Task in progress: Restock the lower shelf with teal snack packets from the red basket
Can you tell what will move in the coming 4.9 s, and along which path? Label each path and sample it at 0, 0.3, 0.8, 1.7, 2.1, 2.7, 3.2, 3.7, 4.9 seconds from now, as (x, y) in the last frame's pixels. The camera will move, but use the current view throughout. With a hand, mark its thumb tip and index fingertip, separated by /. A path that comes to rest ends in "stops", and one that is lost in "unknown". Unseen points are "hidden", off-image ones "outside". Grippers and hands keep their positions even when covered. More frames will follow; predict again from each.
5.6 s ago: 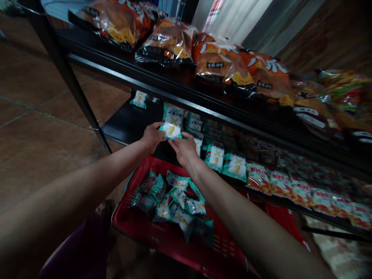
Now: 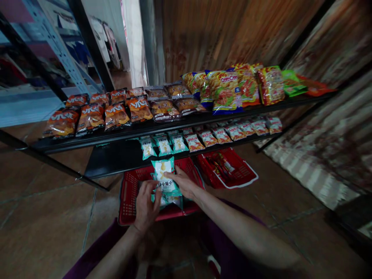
teal and white snack packet: (164, 174) (170, 171) (175, 174) (158, 193) (159, 195) (162, 191) (163, 190) (155, 183) (150, 179)
left hand: (160, 189)/(161, 185) (158, 181)/(159, 181) (171, 190)/(169, 189) (147, 186)/(144, 188) (148, 183)/(145, 187) (151, 181)/(151, 181) (150, 178)/(151, 179) (142, 174)/(144, 175) (134, 173)/(136, 173)
right hand: (165, 173)/(166, 168) (171, 169)/(172, 166) (175, 169)/(176, 167) (159, 181)/(157, 178) (157, 179)/(156, 180) (159, 174)/(161, 176) (160, 172)/(162, 174) (158, 178)/(158, 177) (156, 194)/(163, 189)

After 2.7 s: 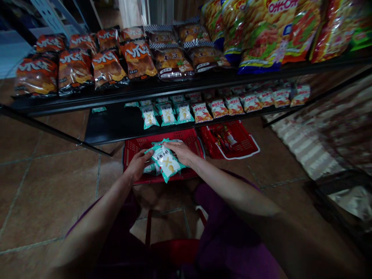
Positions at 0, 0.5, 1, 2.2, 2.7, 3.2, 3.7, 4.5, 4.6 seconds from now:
teal and white snack packet: (166, 161) (166, 160) (158, 153) (153, 149) (151, 149) (153, 149) (152, 148) (153, 141) (153, 140)
left hand: (154, 151)/(154, 152) (153, 149)/(154, 149) (144, 144)/(146, 145) (135, 142)/(138, 143) (134, 142)/(140, 141) (144, 143)/(145, 142) (141, 144)/(149, 144) (155, 156)/(153, 153) (152, 154)/(150, 152)
right hand: (163, 144)/(164, 147) (164, 143)/(165, 145) (162, 148)/(161, 148) (159, 163)/(166, 159) (159, 163)/(163, 160) (159, 161)/(163, 159) (156, 161)/(160, 160) (164, 150)/(165, 152) (164, 150)/(164, 152)

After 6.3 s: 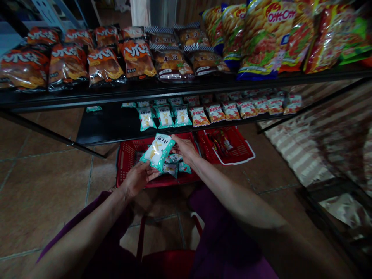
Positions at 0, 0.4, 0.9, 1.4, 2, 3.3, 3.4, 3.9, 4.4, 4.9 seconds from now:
teal and white snack packet: (159, 151) (158, 151) (154, 146) (159, 143) (141, 152) (144, 157) (144, 157) (143, 156) (145, 157) (149, 152)
left hand: (151, 162)/(151, 165) (157, 168)/(155, 168) (158, 163)/(157, 165) (145, 156)/(145, 155) (138, 148)/(149, 146) (130, 144)/(131, 143) (130, 143)/(131, 145) (128, 143)/(128, 148) (130, 143)/(130, 148) (134, 146)/(134, 148)
right hand: (172, 136)/(170, 141) (170, 135)/(169, 139) (161, 149)/(162, 139) (164, 145)/(165, 137) (153, 164)/(146, 156) (157, 159)/(156, 151) (157, 160)/(156, 151) (157, 155)/(163, 156) (157, 154)/(160, 154) (162, 150)/(167, 150)

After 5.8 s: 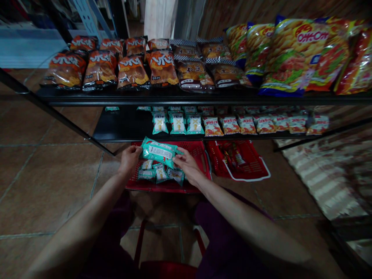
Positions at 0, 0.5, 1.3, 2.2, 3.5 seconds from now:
teal and white snack packet: (159, 152) (159, 153) (163, 153) (161, 155) (149, 149)
left hand: (145, 147)/(141, 150) (146, 148)/(143, 151) (156, 153)/(155, 153) (159, 156)/(157, 156) (151, 156)/(146, 148)
right hand: (172, 158)/(176, 149) (165, 171)/(165, 152) (173, 155)/(172, 155) (167, 169)/(168, 152) (153, 166)/(156, 152)

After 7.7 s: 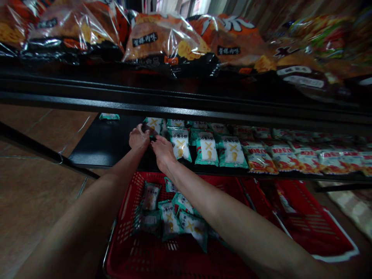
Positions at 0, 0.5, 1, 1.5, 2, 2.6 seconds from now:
teal and white snack packet: (169, 219) (169, 219) (169, 219) (169, 217) (177, 199) (194, 216)
left hand: (147, 131)/(142, 126) (151, 187)/(156, 180) (181, 204)/(182, 194) (180, 196)/(182, 191) (185, 207)/(179, 199) (211, 260)/(202, 234)

